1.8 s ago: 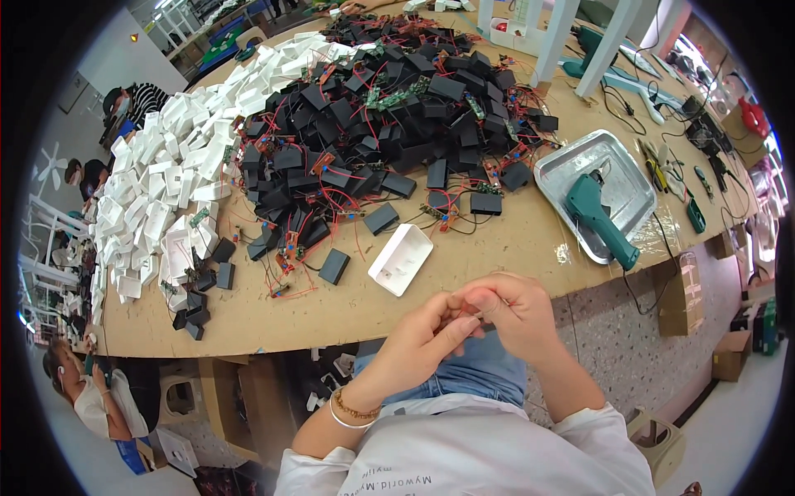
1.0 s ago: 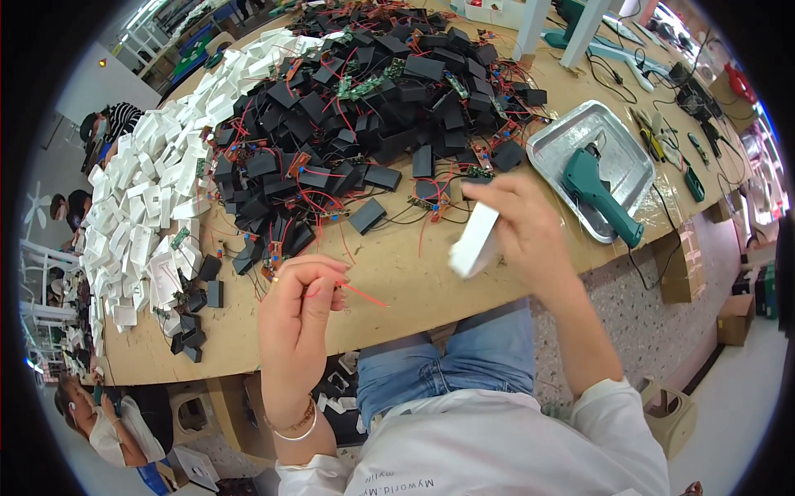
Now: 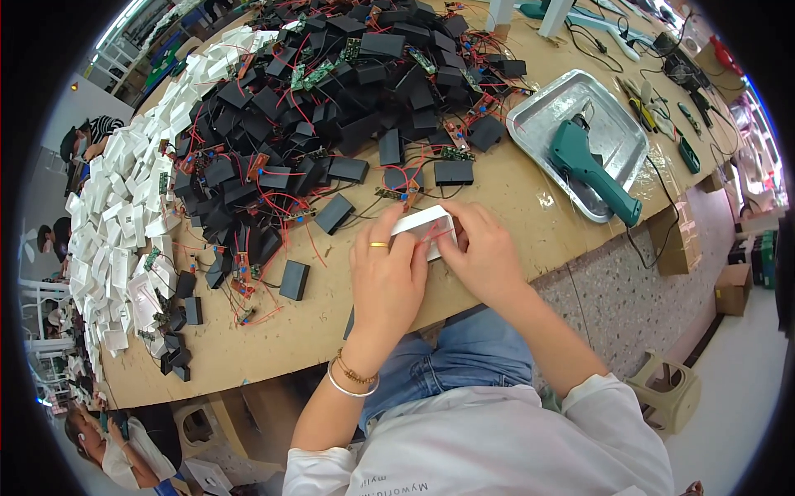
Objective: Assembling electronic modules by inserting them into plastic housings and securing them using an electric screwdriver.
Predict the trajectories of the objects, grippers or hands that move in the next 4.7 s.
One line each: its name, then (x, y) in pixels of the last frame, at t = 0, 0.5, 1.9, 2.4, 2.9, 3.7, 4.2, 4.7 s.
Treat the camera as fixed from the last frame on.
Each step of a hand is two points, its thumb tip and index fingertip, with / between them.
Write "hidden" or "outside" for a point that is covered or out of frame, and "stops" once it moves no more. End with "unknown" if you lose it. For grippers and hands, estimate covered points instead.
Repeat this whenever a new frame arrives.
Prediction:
circuit module with red wires and black box: (393, 258) (399, 267) (409, 269) stops
green soldering gun: (588, 166) (573, 150) (529, 337) (532, 326) (533, 320) (534, 320) (536, 325) (555, 344)
left hand: (421, 246)/(410, 239) (422, 256)/(412, 252) (425, 252)/(414, 259) (427, 254)/(415, 260) stops
right hand: (439, 238)/(443, 205) (566, 168)/(596, 143) (498, 372)/(513, 338) (497, 369)/(509, 343) (507, 360)/(512, 360) (507, 360)/(512, 345) (505, 365)/(515, 349) (518, 380)/(524, 357)

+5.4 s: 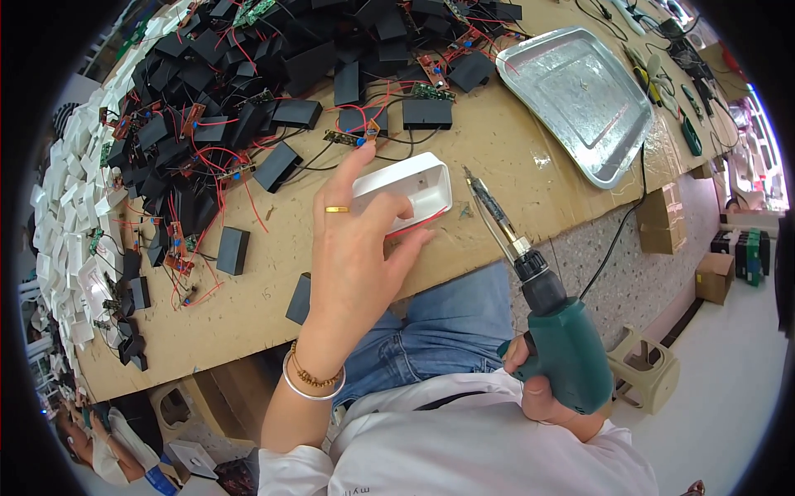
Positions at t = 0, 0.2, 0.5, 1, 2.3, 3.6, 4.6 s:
circuit module with red wires and black box: (388, 234) (388, 232) (382, 229) (382, 232) (381, 231) (380, 231) (375, 215)
green soldering gun: (564, 342) (566, 342) (549, 342) (526, 327) (517, 319) (541, 347) (548, 344)
left hand: (415, 231)/(395, 213) (421, 230)/(401, 220) (397, 217)/(393, 218) (402, 220)/(396, 223) (396, 221)/(392, 223) (404, 215)/(392, 218) (402, 208)/(387, 203)
right hand: (510, 385)/(515, 357) (517, 383)/(518, 354) (505, 381)/(511, 352) (483, 371)/(499, 331) (469, 367)/(493, 327) (490, 376)/(506, 339) (506, 383)/(507, 348)

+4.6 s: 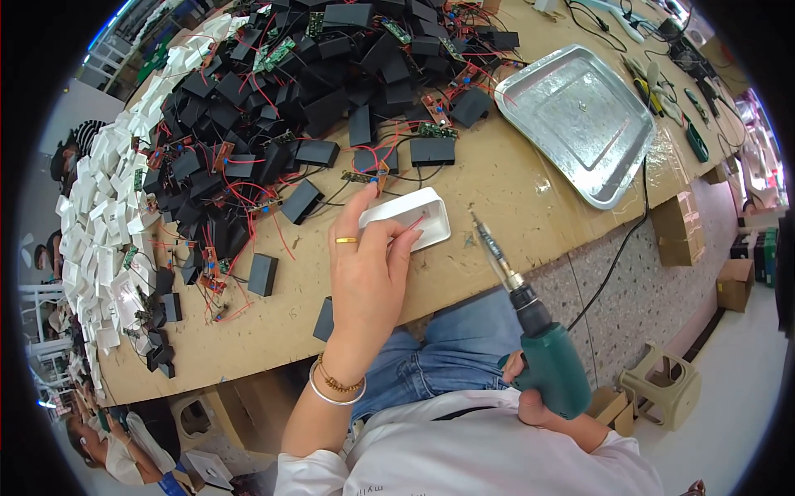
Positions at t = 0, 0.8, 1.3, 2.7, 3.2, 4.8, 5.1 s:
circuit module with red wires and black box: (389, 244) (399, 224) stops
green soldering gun: (551, 361) (505, 329) (506, 324) (509, 319) (509, 320) (520, 323) (540, 346)
right hand: (511, 398)/(513, 365) (465, 370)/(491, 328) (466, 366)/(491, 326) (468, 364)/(488, 326) (467, 363)/(489, 327) (477, 364)/(492, 331) (493, 383)/(505, 343)

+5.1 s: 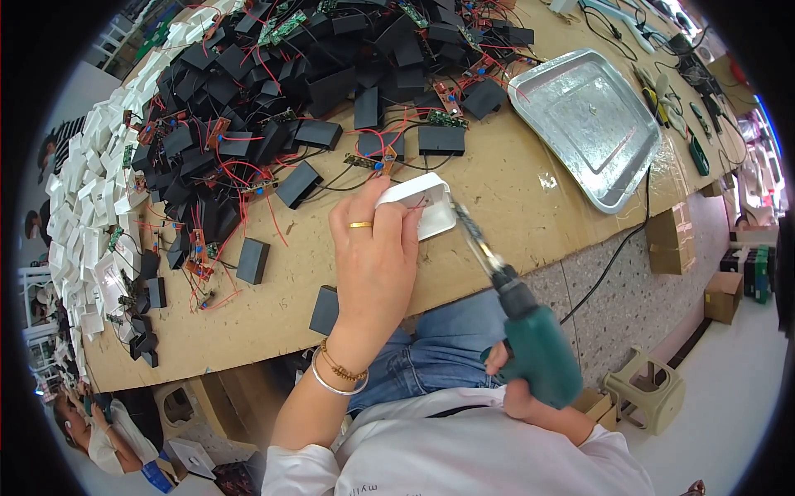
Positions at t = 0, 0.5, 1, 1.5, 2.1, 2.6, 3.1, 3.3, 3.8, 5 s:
white plastic housing: (412, 207) (410, 208) (402, 216) (328, 189) (182, 387) (317, 375) hidden hidden hidden hidden
circuit module with red wires and black box: (404, 212) (403, 214) (393, 232) (320, 255) (208, 408) hidden hidden hidden hidden hidden
green soldering gun: (538, 346) (624, 161) (594, 142) stops
bunch of white housings with wired black modules: (127, 295) (127, 295) (127, 295) (127, 295) (127, 295) (127, 295) (127, 295) (128, 288) (140, 269) (170, 432)
white housing with green board and black box: hidden hidden hidden hidden (124, 262) (124, 262) (124, 262) (124, 262) (136, 245) (150, 351)
left hand: (410, 218)/(398, 211) (409, 216)/(395, 211) (427, 253)/(394, 215) (298, 198)/(312, 193) (182, 399)/(195, 392) (324, 375)/(331, 377) (140, 308)/(100, 318) (147, 278)/(107, 293) (156, 280)/(132, 286) (176, 440)/(175, 429)
right hand: (489, 382)/(501, 342) (616, 186)/(639, 172) (552, 189)/(568, 161) (480, 215)/(493, 194) (517, 181)/(526, 163) (523, 173)/(529, 158) (527, 183)/(534, 173) (522, 188)/(528, 181) (514, 193)/(520, 188) (525, 180)/(535, 171)

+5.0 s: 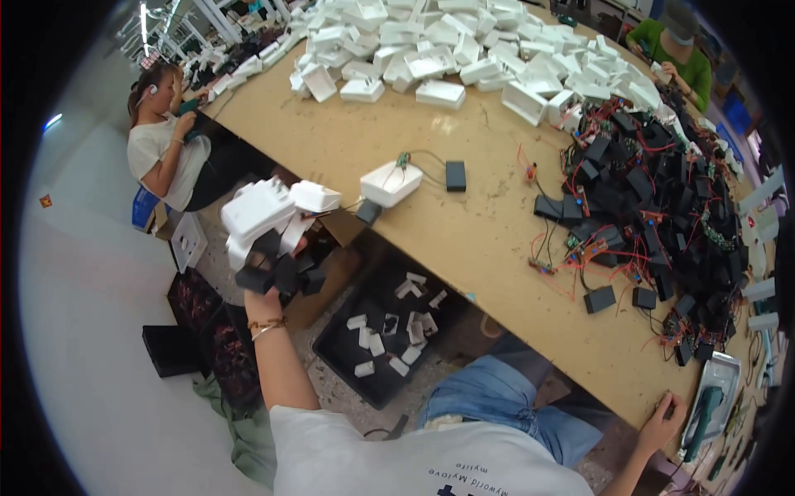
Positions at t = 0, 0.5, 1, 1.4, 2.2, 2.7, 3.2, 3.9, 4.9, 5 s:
bunch of white housings with wired black modules: (276, 233) (381, 334) (381, 323) (381, 323) (381, 323) (381, 323) hidden hidden hidden hidden
white housing with green board and black box: (391, 182) (391, 182) (391, 182) (341, 215) hidden hidden hidden hidden hidden hidden
white plastic housing: hidden hidden hidden hidden hidden hidden (437, 83) (483, 133) (627, 330) (634, 339)
white plastic housing: hidden hidden hidden hidden hidden hidden (531, 125) (510, 178) (539, 193) (539, 193)
white plastic housing with plug pins: (440, 94) (440, 94) (440, 94) (440, 94) (440, 94) (440, 94) (440, 94) (410, 127) (435, 129) (435, 129)
left hand: (263, 241)/(270, 232) (374, 335)/(376, 337) (379, 202)/(348, 172) (352, 232)/(343, 191) (318, 246)/(311, 240) (407, 50)/(386, 52) (408, 22)/(397, 28) (503, 75)/(482, 64) (610, 329)/(625, 332) (618, 347)/(641, 340)
right hand: (670, 398)/(674, 398) (678, 398)/(680, 397) (676, 402)/(677, 402) (677, 399)/(679, 399) (670, 401)/(671, 402) (550, 350)/(562, 331) (544, 363)/(547, 337) (537, 332)/(544, 328) (642, 359)/(640, 340) (645, 363)/(638, 348)

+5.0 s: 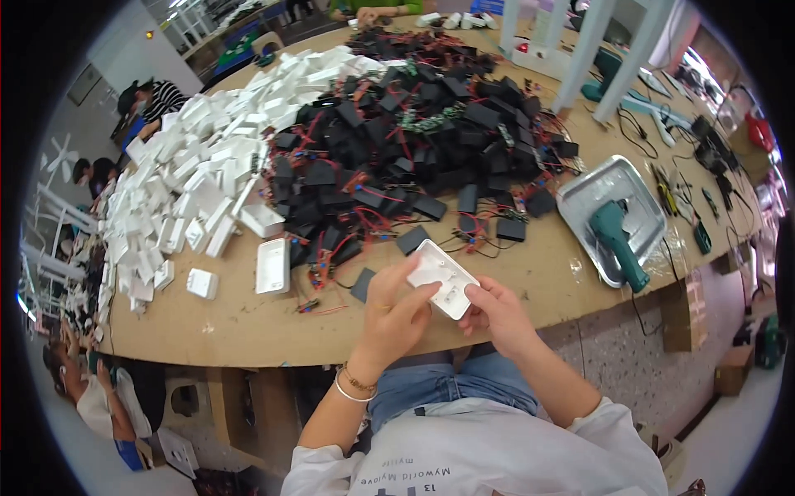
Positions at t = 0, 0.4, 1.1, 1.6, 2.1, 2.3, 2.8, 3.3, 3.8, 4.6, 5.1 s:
white plastic housing: (441, 279) (452, 278) (452, 280) (432, 259) (432, 259) (432, 259) (432, 259) (432, 259) (432, 259) (489, 246) (489, 257)
circuit module with red wires and black box: (470, 236) (470, 236) (501, 212) (483, 303) (477, 326) (479, 345) (488, 343) (489, 328) (442, 350) (456, 284) (462, 284)
left hand: (421, 305)/(424, 287) (448, 296)/(427, 236) (455, 294)/(443, 262) (496, 301)/(506, 273) (477, 298)/(494, 311) (501, 322)/(503, 345) (506, 321)/(507, 342) (502, 322)/(498, 327) (446, 311)/(457, 316) (484, 277)/(485, 268) (487, 277)/(490, 269)
right hand: (467, 288)/(458, 278) (475, 294)/(471, 281) (502, 228)/(510, 222) (489, 321)/(496, 315) (491, 326)/(503, 301) (482, 331)/(480, 301) (518, 288)/(512, 291) (484, 342)/(485, 327) (466, 260)/(473, 247) (506, 254)/(504, 228) (507, 268)/(506, 241)

